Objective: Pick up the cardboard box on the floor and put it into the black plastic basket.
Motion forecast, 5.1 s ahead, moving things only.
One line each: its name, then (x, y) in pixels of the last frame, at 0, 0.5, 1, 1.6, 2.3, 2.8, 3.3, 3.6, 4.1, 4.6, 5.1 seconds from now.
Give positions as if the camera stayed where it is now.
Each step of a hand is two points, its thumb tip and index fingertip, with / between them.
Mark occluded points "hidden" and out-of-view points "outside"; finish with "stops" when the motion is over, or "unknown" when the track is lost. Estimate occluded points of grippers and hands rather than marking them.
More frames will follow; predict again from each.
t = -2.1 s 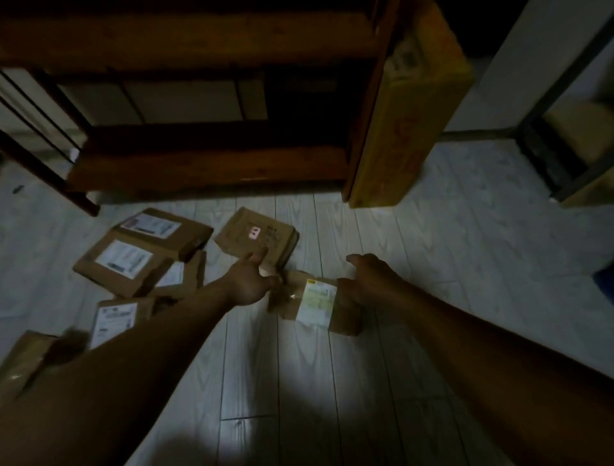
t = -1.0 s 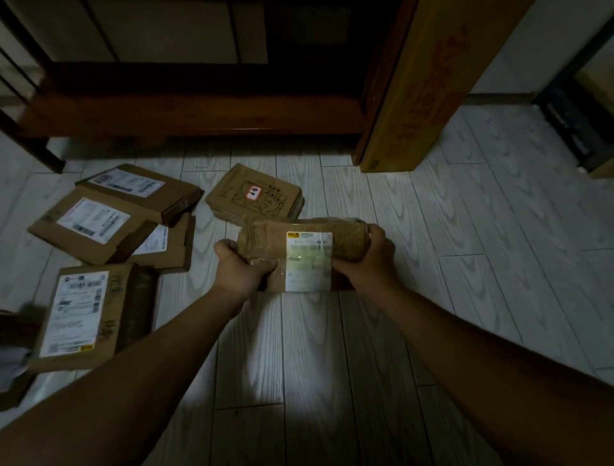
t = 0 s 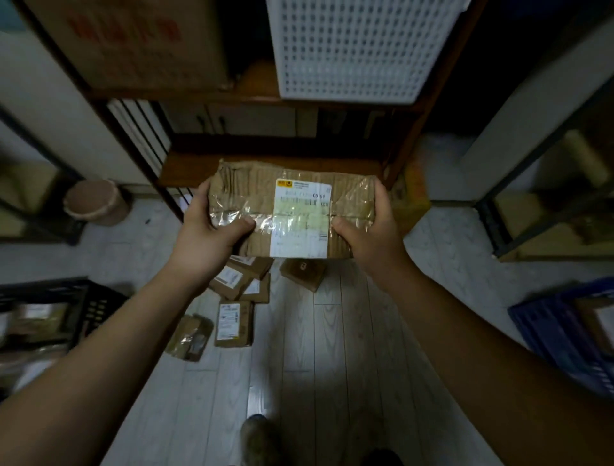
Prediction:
tape-wrapped cardboard box with green-white label: (294, 212) hidden hidden hidden outside outside outside outside outside stops
right hand: (335, 221)/(365, 179) (122, 155)/outside unknown

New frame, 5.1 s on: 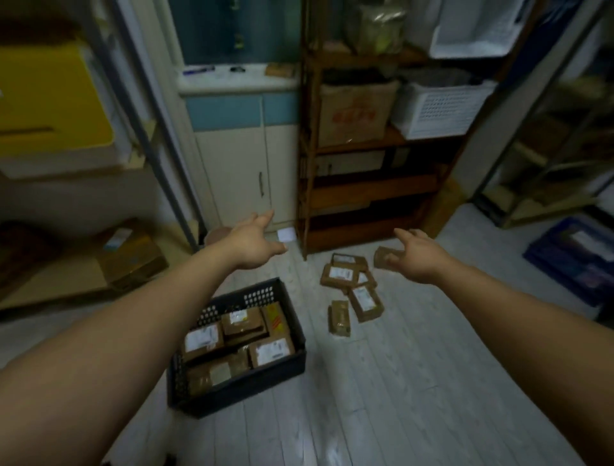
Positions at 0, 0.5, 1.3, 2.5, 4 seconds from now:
cardboard box with large white label and handwriting: (365, 301) (365, 301) (365, 301) (363, 296) (474, 59)
left hand: (286, 243)/(268, 205) (468, 192)/(448, 150) (420, 203)/(398, 188) (366, 301)/(359, 297) (482, 79)/(461, 42)
right hand: (380, 252)/(397, 224) (547, 209)/(556, 173) (472, 197)/(473, 182) (371, 296)/(368, 292) (507, 62)/(499, 43)

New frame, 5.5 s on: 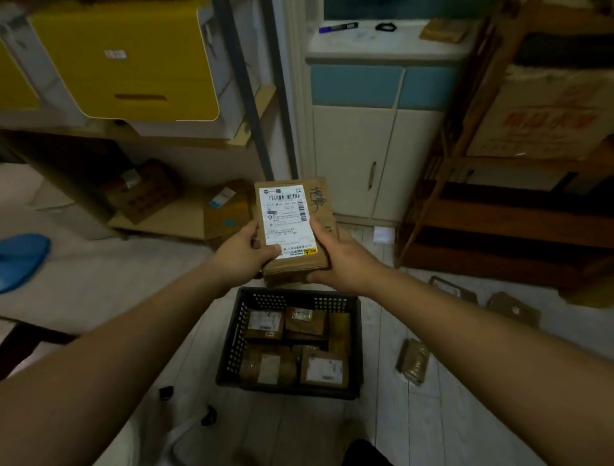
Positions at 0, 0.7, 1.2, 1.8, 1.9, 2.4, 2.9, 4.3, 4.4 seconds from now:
cardboard box with large white label and handwriting: (294, 227) (322, 305) (335, 320) (336, 321) (335, 320) (337, 324) stops
left hand: (278, 245)/(272, 218) (311, 322)/(317, 299) (327, 337)/(325, 307) (325, 334)/(326, 312) (321, 324)/(324, 310) (310, 335)/(317, 308) (311, 334)/(315, 308) (564, 306)/(559, 219) outside
right hand: (304, 280)/(311, 208) (324, 328)/(330, 306) (338, 341)/(343, 318) (333, 344)/(336, 318) (330, 342)/(332, 318) (336, 349)/(337, 325) (333, 351)/(334, 327) outside outside

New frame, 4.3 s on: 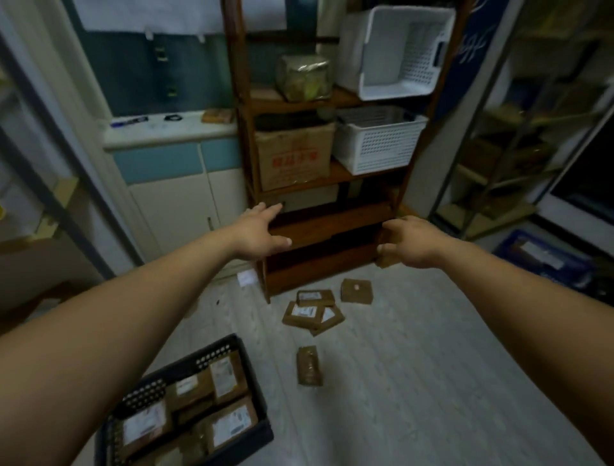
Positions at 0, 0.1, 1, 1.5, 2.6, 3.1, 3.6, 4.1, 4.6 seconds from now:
cardboard box with cartoon print and red-edged sticker: (356, 291) (356, 291) (356, 291) (356, 291) (358, 289) (371, 232) (396, 172) (366, 162) (255, 239)
left hand: (291, 239)/(278, 200) (332, 230)/(315, 192) (396, 204)/(377, 191) (384, 226)/(369, 223) (355, 289)/(349, 289) (370, 234)/(358, 228) (404, 173)/(387, 163) (388, 166)/(366, 149) (276, 262)/(228, 233)
right hand: (373, 243)/(382, 220) (411, 238)/(417, 214) (447, 193)/(444, 183) (417, 216)/(413, 214) (371, 291)/(368, 281) (393, 225)/(390, 214) (429, 169)/(424, 153) (413, 171)/(402, 136) (310, 246)/(294, 205)

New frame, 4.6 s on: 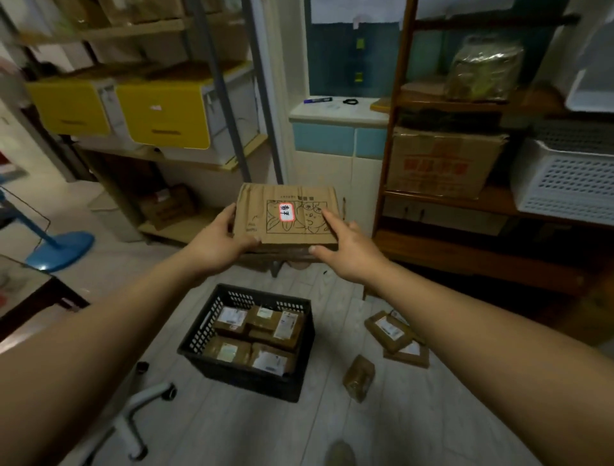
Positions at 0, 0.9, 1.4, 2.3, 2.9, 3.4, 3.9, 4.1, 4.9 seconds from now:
cardboard box with cartoon print and red-edged sticker: (287, 218) (211, 221) (219, 282) (234, 309) stops
left hand: (260, 237)/(243, 199) (185, 225)/(190, 205) (202, 287)/(208, 276) (218, 318)/(225, 305) (190, 279)/(192, 264) (204, 251)/(216, 230) (288, 264)/(302, 229) (338, 297)/(345, 263) (356, 308)/(351, 289)
right hand: (309, 243)/(324, 202) (212, 230)/(230, 214) (220, 290)/(233, 275) (234, 322)/(243, 307) (228, 279)/(246, 269) (276, 276)/(307, 265) (391, 320)/(436, 304) (461, 356)/(502, 336) (414, 323)/(421, 314)

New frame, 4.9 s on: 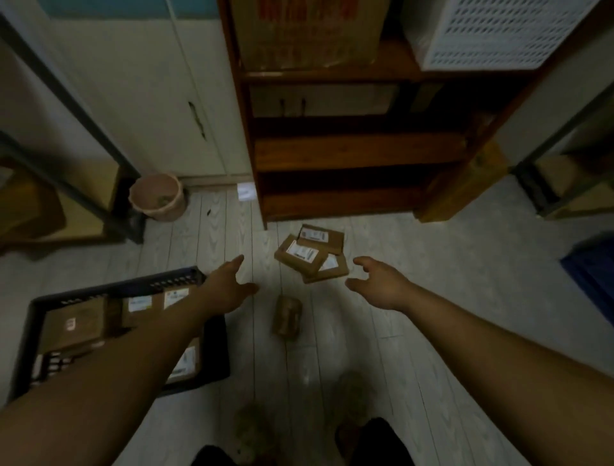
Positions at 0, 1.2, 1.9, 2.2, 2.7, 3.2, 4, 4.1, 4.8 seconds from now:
small cardboard box with shiny tape: (287, 317) (281, 301) (171, 248) outside outside outside (54, 381) (62, 381) (75, 374)
left hand: (258, 287)/(243, 256) (275, 293)/(269, 290) (140, 259)/(121, 202) outside outside outside (44, 402)/(33, 355) (51, 402)/(40, 358) (66, 390)/(66, 356)
right hand: (344, 278)/(346, 257) (281, 304)/(291, 278) (192, 219)/(216, 188) outside/(28, 195) outside outside (76, 371)/(82, 356) (82, 371)/(86, 356) (93, 370)/(97, 352)

